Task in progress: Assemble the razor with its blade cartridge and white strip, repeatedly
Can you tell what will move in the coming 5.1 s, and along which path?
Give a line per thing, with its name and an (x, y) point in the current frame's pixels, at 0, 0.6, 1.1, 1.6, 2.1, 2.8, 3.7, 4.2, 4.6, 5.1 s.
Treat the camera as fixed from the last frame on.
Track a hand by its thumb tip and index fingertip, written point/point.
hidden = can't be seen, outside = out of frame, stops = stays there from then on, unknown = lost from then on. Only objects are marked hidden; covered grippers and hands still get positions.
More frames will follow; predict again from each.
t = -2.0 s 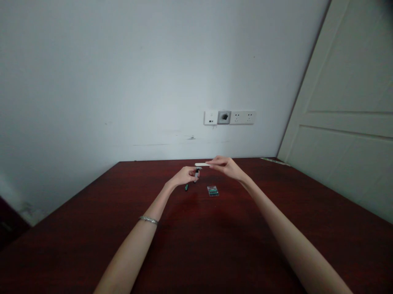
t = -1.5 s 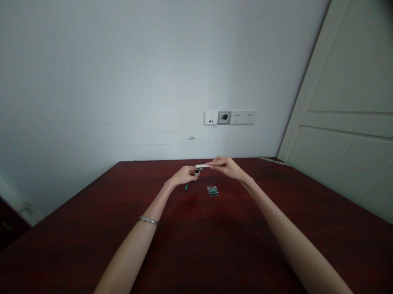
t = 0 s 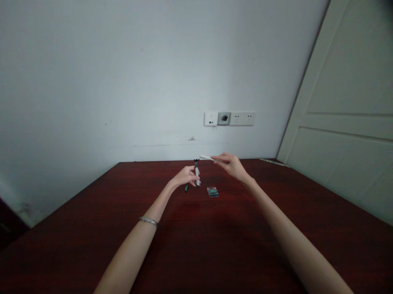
long white cleaning brush: (220, 162) (218, 163) (219, 162) (219, 163) (217, 163) (216, 164) (224, 160) (218, 173) (210, 180) (208, 182)
right hand: (214, 162)/(210, 158) (214, 164)/(209, 160) (215, 164)/(211, 160) (215, 164)/(210, 160) (213, 165)/(208, 160) (212, 165)/(207, 161) (220, 161)/(216, 156) (213, 165)/(210, 166) (204, 173)/(202, 175) (203, 174)/(201, 178)

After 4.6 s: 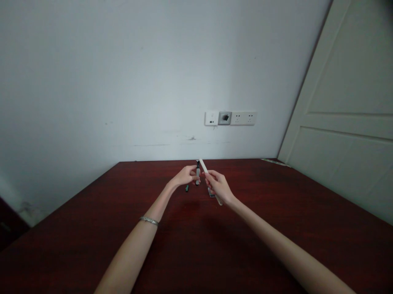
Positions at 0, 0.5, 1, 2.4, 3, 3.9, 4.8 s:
long white cleaning brush: (210, 180) (209, 183) (206, 184) (207, 184) (208, 184) (205, 183) (203, 185)
right hand: (205, 174)/(202, 175) (204, 175)/(201, 178) (203, 175)/(200, 180) (203, 176)/(201, 180) (205, 175)/(202, 178) (201, 177)/(199, 180) (200, 179)/(197, 182)

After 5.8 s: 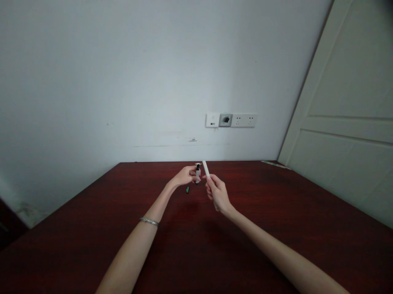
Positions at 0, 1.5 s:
long white cleaning brush: (210, 185) (221, 169)
right hand: (207, 177)/(204, 179) (209, 168)/(216, 175)

